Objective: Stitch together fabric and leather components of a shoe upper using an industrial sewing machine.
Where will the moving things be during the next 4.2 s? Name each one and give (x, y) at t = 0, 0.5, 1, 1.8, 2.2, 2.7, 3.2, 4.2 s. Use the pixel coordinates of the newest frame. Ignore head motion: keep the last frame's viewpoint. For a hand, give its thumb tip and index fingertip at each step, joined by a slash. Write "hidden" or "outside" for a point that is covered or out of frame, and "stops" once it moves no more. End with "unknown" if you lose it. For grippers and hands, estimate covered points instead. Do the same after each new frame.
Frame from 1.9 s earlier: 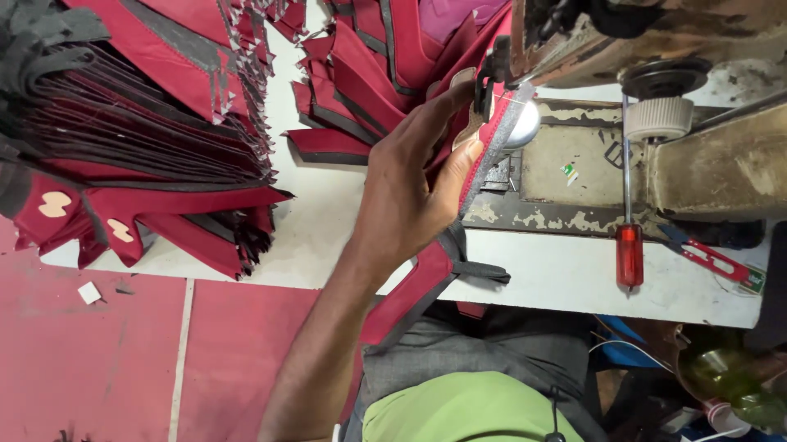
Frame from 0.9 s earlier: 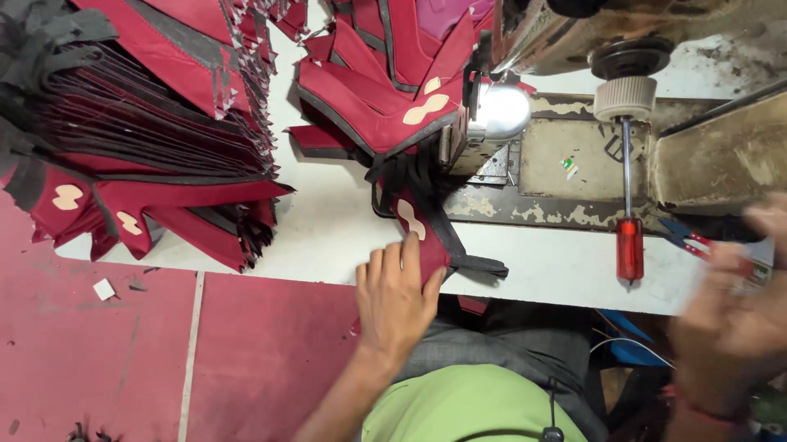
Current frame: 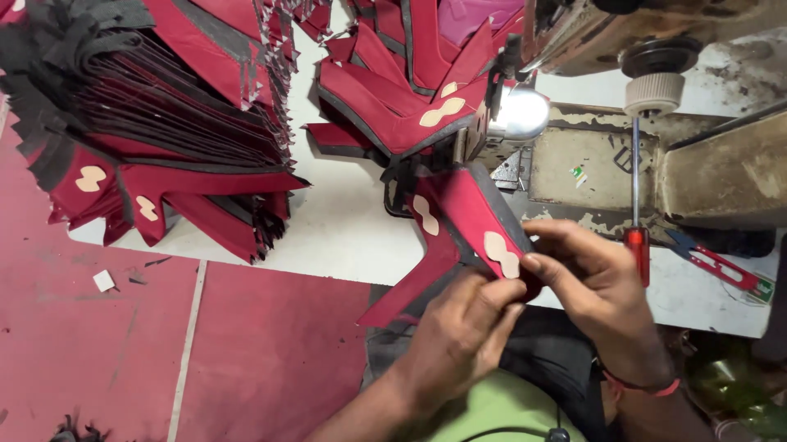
red shoe upper with grey trim and beige patches: (489, 239) (482, 160) (469, 136) (452, 127) (449, 131) (475, 137) (487, 129) (470, 140)
left hand: (516, 309)/(521, 284) (484, 125)/(466, 80) (475, 110)/(482, 84) (435, 150)/(455, 100) (438, 147)/(451, 103) (474, 150)/(454, 106) (487, 136)/(468, 96) (483, 115)/(482, 39)
right hand: (530, 266)/(520, 232) (516, 189)/(513, 156) (460, 196)/(465, 173) (434, 189)/(441, 165) (438, 187)/(443, 167) (502, 186)/(493, 164) (515, 178)/(506, 163) (515, 154)/(503, 142)

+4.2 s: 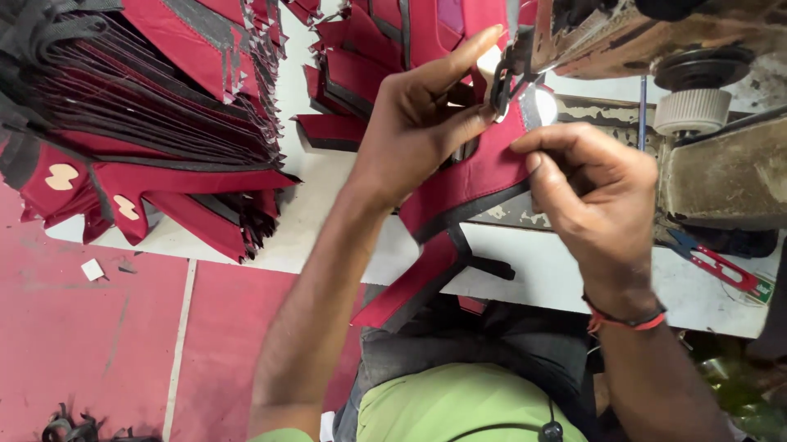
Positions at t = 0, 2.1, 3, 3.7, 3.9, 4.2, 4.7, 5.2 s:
red shoe upper with grey trim and beige patches: (486, 160) (519, 108) (485, 129) (488, 120) (485, 124) (466, 133) (487, 124) (489, 104)
left hand: (495, 120)/(497, 36) (471, 118)/(479, 106) (476, 139)/(477, 135) (484, 132)/(477, 127) (473, 127)/(485, 94) (482, 114)/(525, 49) (494, 116)/(495, 37) (478, 122)/(459, 46)
right hand: (530, 165)/(517, 152) (733, 184)/outside (481, 194)/(505, 153) (496, 192)/(503, 165) (457, 193)/(468, 169) (450, 183)/(462, 160) (500, 183)/(499, 155) (534, 163)/(527, 144)

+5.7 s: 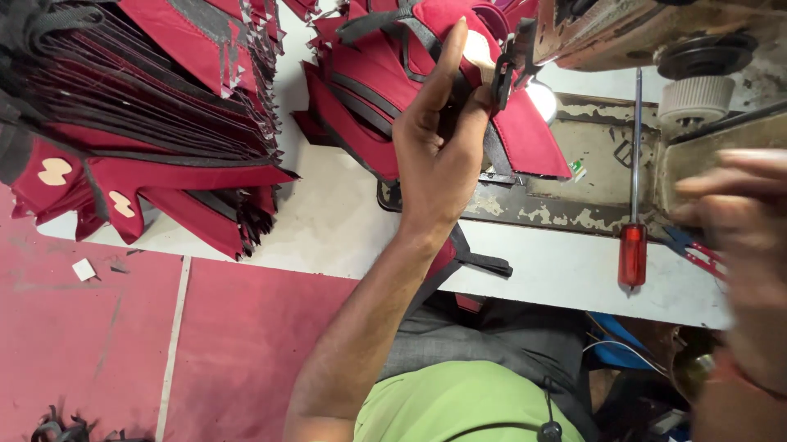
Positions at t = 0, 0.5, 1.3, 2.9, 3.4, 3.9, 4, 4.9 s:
red shoe upper with grey trim and beige patches: (502, 86) (542, 96) (487, 134) (554, 111) (479, 94) (369, 55) stops
red shoe upper with grey trim and beige patches: (443, 255) (443, 255) (443, 255) (443, 255) (443, 255) (441, 257) (439, 260) (485, 231)
left hand: (484, 105)/(463, 26) outside/(497, 45) (483, 122)/(494, 91) (510, 122)/(514, 61) (490, 63)/(486, 25) (447, 280)/(422, 249) (442, 288)/(423, 255) (460, 216)/(418, 158)
right hand: (729, 199)/(725, 158) (740, 100)/(750, 65) (510, 247)/(521, 178) unknown

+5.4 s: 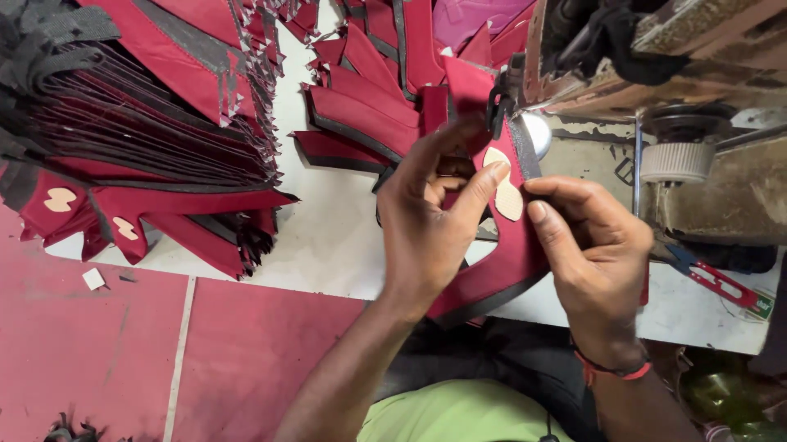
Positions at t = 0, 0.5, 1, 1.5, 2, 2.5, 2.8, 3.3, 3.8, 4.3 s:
red shoe upper with grey trim and beige patches: (504, 221) (469, 203) (453, 193) (444, 189) (440, 173) (477, 192) (495, 192) (488, 193) (466, 176) (483, 192)
left hand: (500, 176)/(479, 126) (489, 151)/(502, 104) (484, 146)/(505, 102) (474, 148)/(494, 102) (425, 171)/(437, 131) (471, 189)/(470, 146) (492, 189)/(468, 139) (490, 159)/(489, 126) (480, 154)/(533, 84) (482, 156)/(485, 64)
right hand: (534, 213)/(530, 186) (481, 224)/(493, 189) (461, 217)/(480, 183) (441, 215)/(454, 185) (436, 200)/(447, 172) (481, 233)/(488, 206) (529, 225)/(525, 198) (491, 233)/(488, 217) (471, 212)/(471, 198) (533, 188)/(519, 177)

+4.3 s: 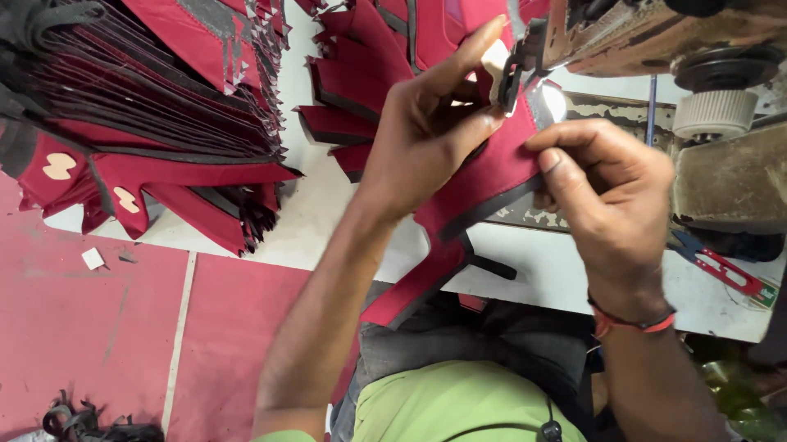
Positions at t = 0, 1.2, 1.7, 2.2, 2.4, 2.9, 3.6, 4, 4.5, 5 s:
red shoe upper with grey trim and beige patches: (494, 160) (521, 144) (549, 134) (516, 120) (505, 111) (490, 116) (501, 114) (498, 112) (486, 121) (490, 120)
left hand: (493, 126)/(501, 28) (503, 118)/(508, 17) (536, 8)/(540, 11) (474, 128)/(470, 125) (467, 125)/(465, 124) (473, 121)/(473, 114) (495, 141)/(487, 128) (490, 125)/(486, 119) (490, 103)/(535, 35) (501, 100)/(501, 21)

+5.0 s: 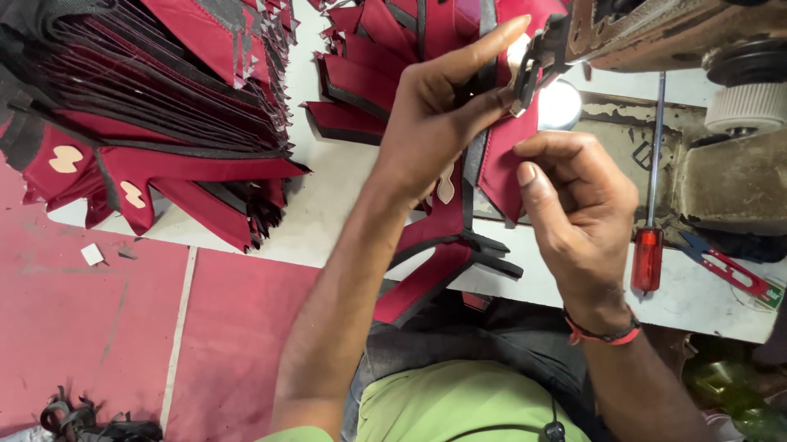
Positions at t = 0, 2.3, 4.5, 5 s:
red shoe upper with grey trim and beige patches: (507, 123) (566, 105) (517, 120) (461, 79)
left hand: (518, 102)/(521, 25) outside (511, 132)/(515, 58) (470, 42)/(509, 4)
right hand: (524, 175)/(521, 154) (762, 143)/(759, 114) unknown

